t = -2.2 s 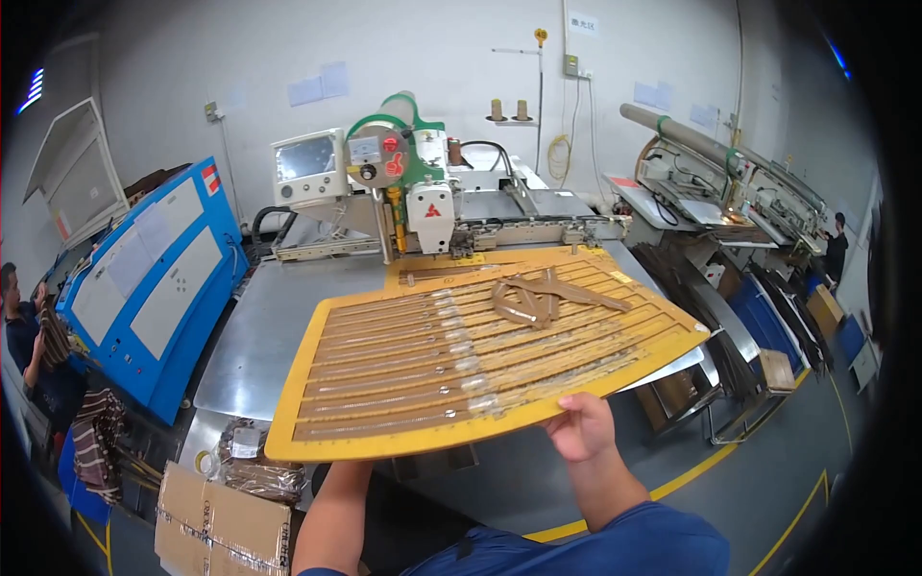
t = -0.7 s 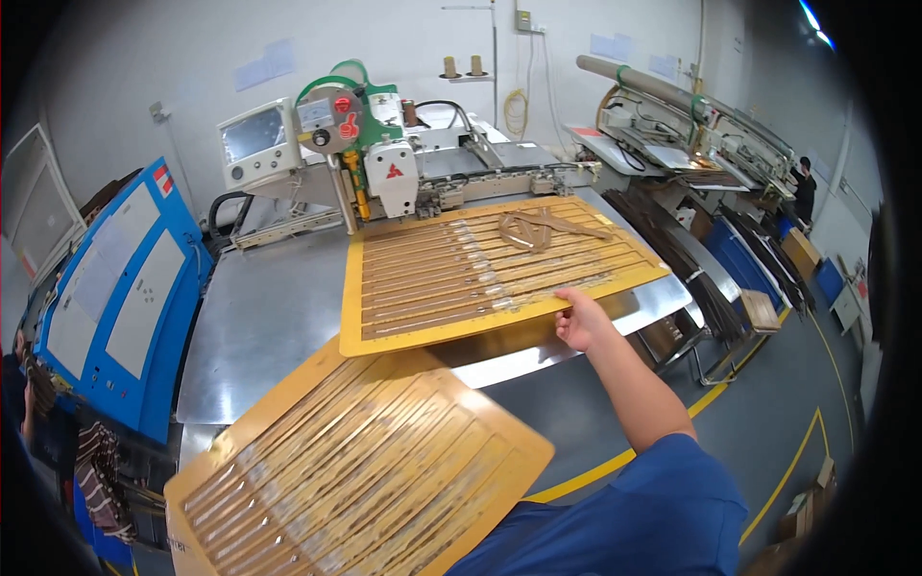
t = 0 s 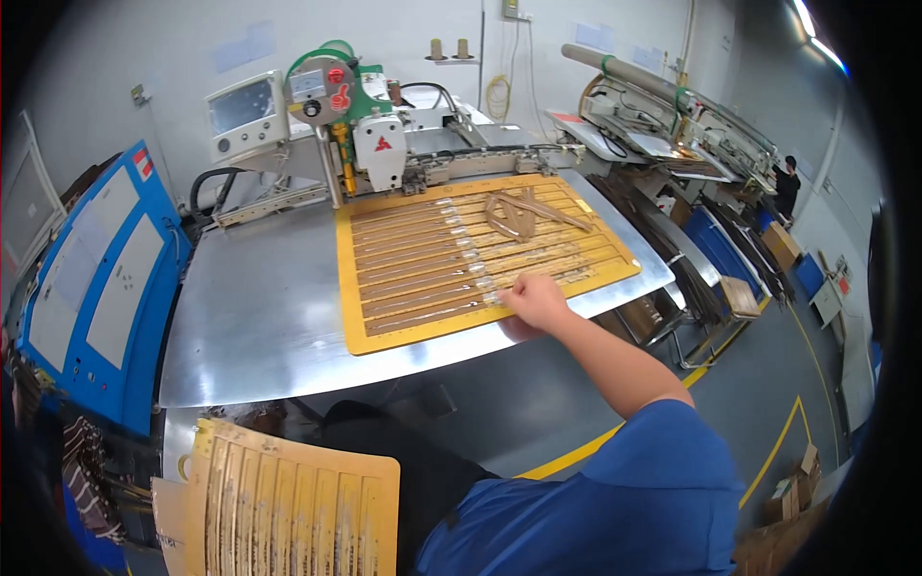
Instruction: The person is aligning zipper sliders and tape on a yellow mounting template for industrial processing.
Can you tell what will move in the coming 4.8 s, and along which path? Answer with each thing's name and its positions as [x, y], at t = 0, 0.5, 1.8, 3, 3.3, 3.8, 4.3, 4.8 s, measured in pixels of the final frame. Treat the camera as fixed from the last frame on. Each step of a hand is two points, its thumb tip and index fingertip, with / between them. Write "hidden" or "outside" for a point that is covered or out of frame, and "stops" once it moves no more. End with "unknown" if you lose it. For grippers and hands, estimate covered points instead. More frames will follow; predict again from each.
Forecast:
bright yellow slotted template: [478, 259] [482, 257] [477, 269] [376, 322] stops
orange-yellow slotted template with hinges: [292, 518] [290, 515] [273, 538] [285, 558] [282, 560] [277, 563] [279, 561] [293, 563]
right hand: [501, 296]/[518, 296] [479, 329]/[503, 306] [488, 320]/[505, 312] outside outside outside outside outside

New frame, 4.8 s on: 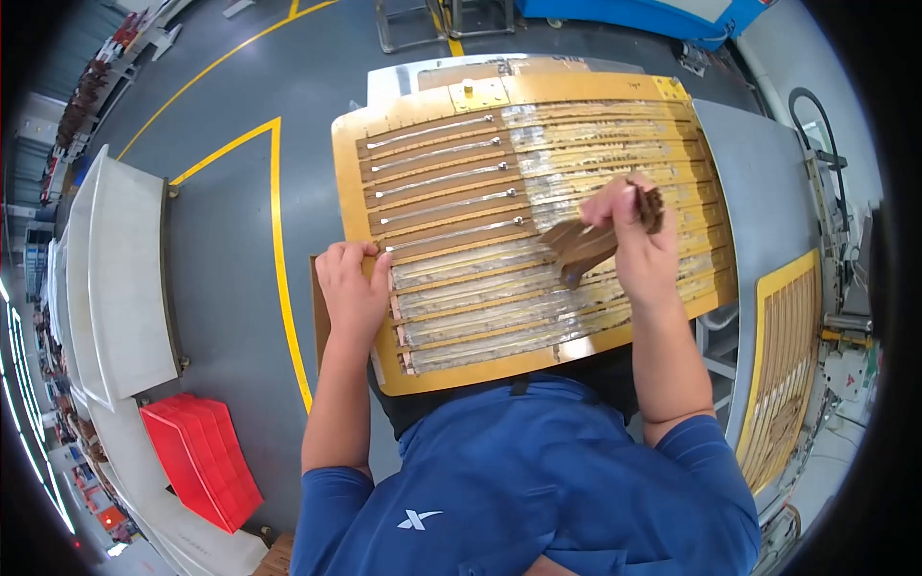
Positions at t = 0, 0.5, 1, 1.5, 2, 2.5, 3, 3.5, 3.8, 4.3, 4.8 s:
orange-yellow slotted template with hinges: [533, 228] [527, 227] [533, 222] [537, 214] [539, 213] [538, 218] [531, 205] stops
bundle of brown zippers: [605, 235] [514, 206] [506, 202] [483, 201] [480, 172] [485, 118] [510, 216] [458, 377] [360, 397] [369, 397] [341, 301]
left hand: [381, 255]/[368, 254] [387, 235]/[375, 233] [394, 216]/[385, 217] [410, 200]/[399, 204] [398, 179]/[390, 180] [371, 149]/[362, 150] [404, 169]/[471, 170] [438, 387]/[481, 359] [341, 417]/[360, 393] [364, 388]/[368, 383] [351, 320]/[355, 325]
right hand: [600, 196]/[590, 202] [504, 204]/[504, 190] [452, 212]/[453, 191] [434, 210]/[427, 192] [435, 186]/[419, 158] [451, 122]/[461, 102] [459, 219]/[472, 210] [449, 320]/[456, 325] [453, 357]/[445, 344] [525, 409]/[522, 401] [582, 378]/[578, 369]

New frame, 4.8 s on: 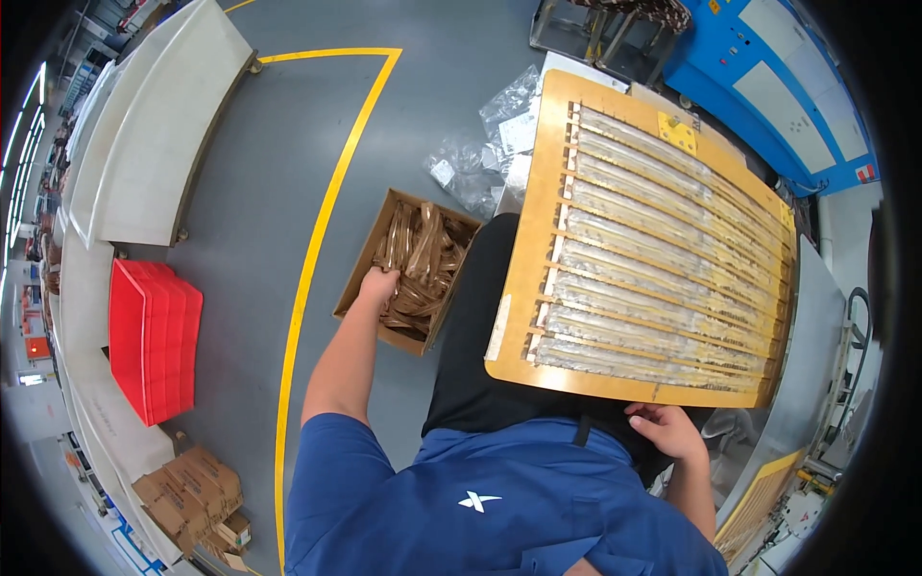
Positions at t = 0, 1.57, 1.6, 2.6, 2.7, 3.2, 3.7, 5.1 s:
orange-yellow slotted template with hinges: [655, 245] [648, 203] [646, 203] [650, 217] [648, 219] [647, 223] [644, 219] [707, 283]
left hand: [399, 272]/[398, 279] [443, 230]/[448, 212] [443, 232]/[448, 212] [452, 236]/[457, 215] [451, 236]/[455, 215] [459, 240]/[464, 219] [461, 239]/[466, 218] [713, 366]/[708, 360]
right hand: [629, 425]/[626, 415] [716, 309]/[724, 304] [716, 305]/[725, 300] [731, 307]/[736, 297] [732, 312]/[736, 301] [736, 314]/[740, 305] [710, 332]/[722, 313] [726, 331]/[721, 327]

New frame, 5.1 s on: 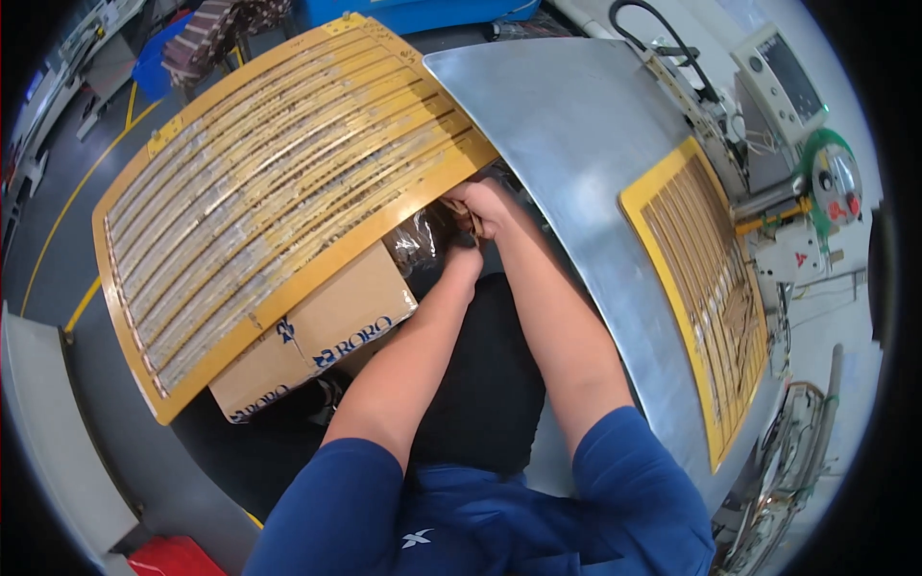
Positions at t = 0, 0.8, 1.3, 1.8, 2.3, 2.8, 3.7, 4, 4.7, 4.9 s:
orange-yellow slotted template with hinges: [281, 202] [281, 202] [255, 198] [246, 212] [247, 223] [236, 232] [221, 244] [217, 249] [223, 257] [221, 260]
loose bunch of brown zippers: [464, 219] [531, 254] [346, 77] [326, 126] [326, 141] stops
brown zipper: hidden hidden hidden hidden [344, 148] [341, 134] [199, 381] stops
left hand: [482, 229]/[479, 227] [498, 263]/[487, 235] [149, 363]/[140, 352] [179, 390]/[159, 358] [168, 405]/[151, 373] [174, 407]/[154, 376] [181, 405]/[161, 367] [180, 408]/[157, 367] [182, 399]/[139, 359] [180, 401]/[139, 361]
right hand: [437, 192]/[434, 193] [542, 284]/[528, 256] [369, 106]/[377, 109] [405, 148]/[418, 130] [386, 165]/[399, 157] [371, 102]/[394, 121] [190, 391]/[190, 376] [192, 391]/[191, 376] [195, 392]/[196, 376] [225, 370]/[224, 354]

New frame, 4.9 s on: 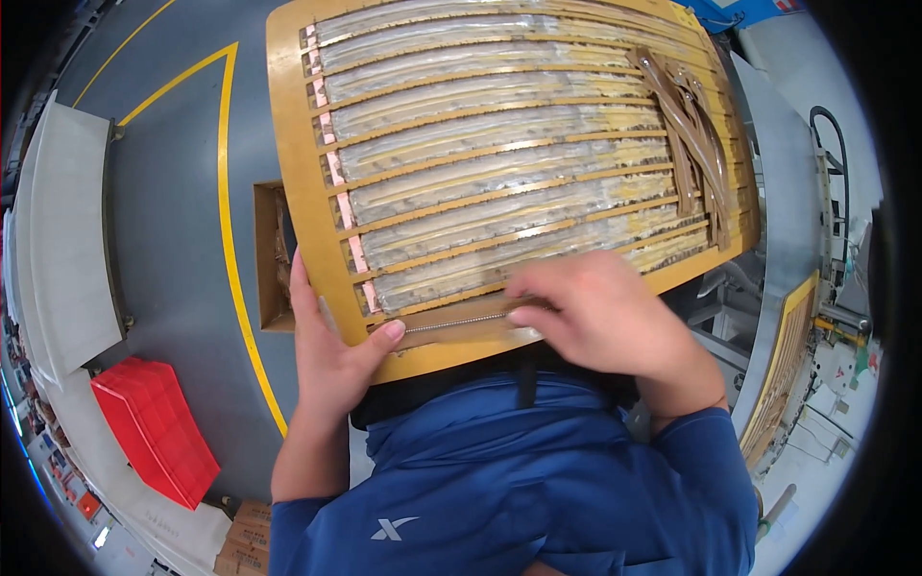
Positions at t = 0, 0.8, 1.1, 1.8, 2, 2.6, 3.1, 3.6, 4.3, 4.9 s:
orange-yellow slotted template with hinges: [519, 166] [539, 185] [539, 185] [525, 179] [525, 178] [550, 159] [553, 145] [534, 154] [511, 162] [510, 168]
brown zipper: [473, 320] [499, 307] [499, 308] [481, 309] [480, 310] [496, 307] [487, 308] [488, 306] [470, 321] [470, 321]
brown zipper: hidden hidden hidden hidden hidden hidden [672, 135] [660, 230] [448, 279] [439, 281]
left hand: [401, 325]/[311, 242] [392, 323]/[303, 245] [387, 321]/[299, 245] [403, 331]/[291, 246] [397, 329]/[292, 247] [380, 329]/[282, 245] [386, 332]/[290, 243] [404, 329]/[305, 241] [374, 287]/[301, 213] [386, 290]/[302, 208]
right hand: [522, 318]/[525, 298] [552, 290]/[570, 261] [554, 290]/[571, 261] [483, 374]/[452, 334] [469, 371]/[434, 329] [587, 317]/[570, 294] [699, 178]/[708, 177] [672, 239]/[655, 217] [422, 287]/[447, 278] [419, 289]/[446, 283]

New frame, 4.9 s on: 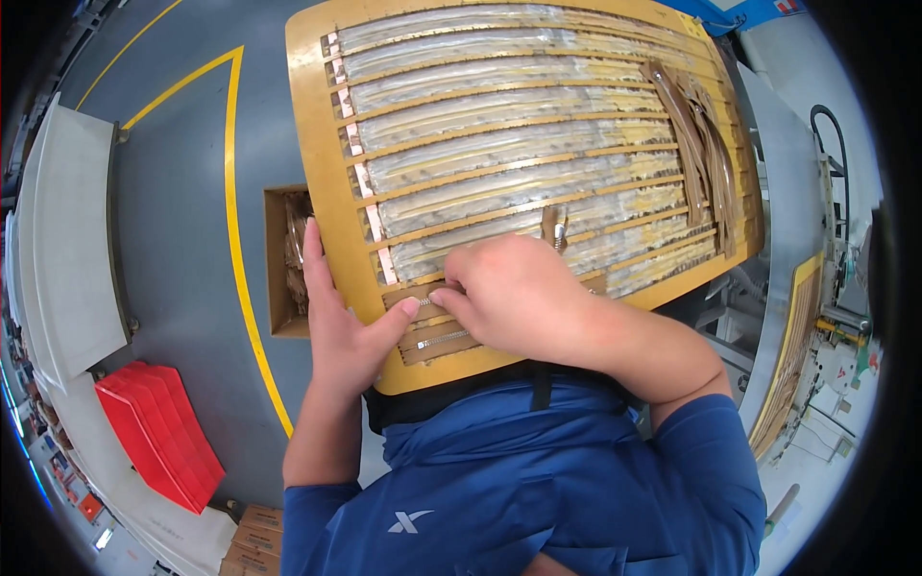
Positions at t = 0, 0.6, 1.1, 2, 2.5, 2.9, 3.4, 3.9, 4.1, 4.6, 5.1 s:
orange-yellow slotted template with hinges: [530, 180] [544, 181] [544, 188] [548, 188] [549, 184] [555, 164] [561, 151] [562, 145] [561, 150] [556, 157] [541, 165]
brown zipper: [461, 291] [511, 279] [536, 272] [548, 271] [538, 273] [531, 278] [475, 312] [527, 288] [530, 289] [524, 288] [496, 291]
brown zipper: hidden hidden hidden hidden hidden hidden hidden [690, 120] [694, 131] [739, 175] [528, 233]
left hand: [409, 300]/[322, 217] [395, 304]/[306, 226] [385, 297]/[299, 229] [387, 292]/[306, 226] [387, 296]/[302, 229] [399, 293]/[312, 226] [373, 291]/[301, 229] [396, 297]/[311, 224] [398, 298]/[312, 224] [397, 301]/[313, 228] [395, 301]/[328, 236]
right hand: [441, 299]/[467, 292] [556, 272]/[584, 260] [565, 263]/[581, 256] [563, 280]/[568, 239] [579, 310]/[563, 276] [597, 305]/[581, 277] [490, 305]/[477, 270] [714, 154]/[710, 144] [720, 175]/[719, 173] [759, 166]/[762, 176] [539, 264]/[560, 251]

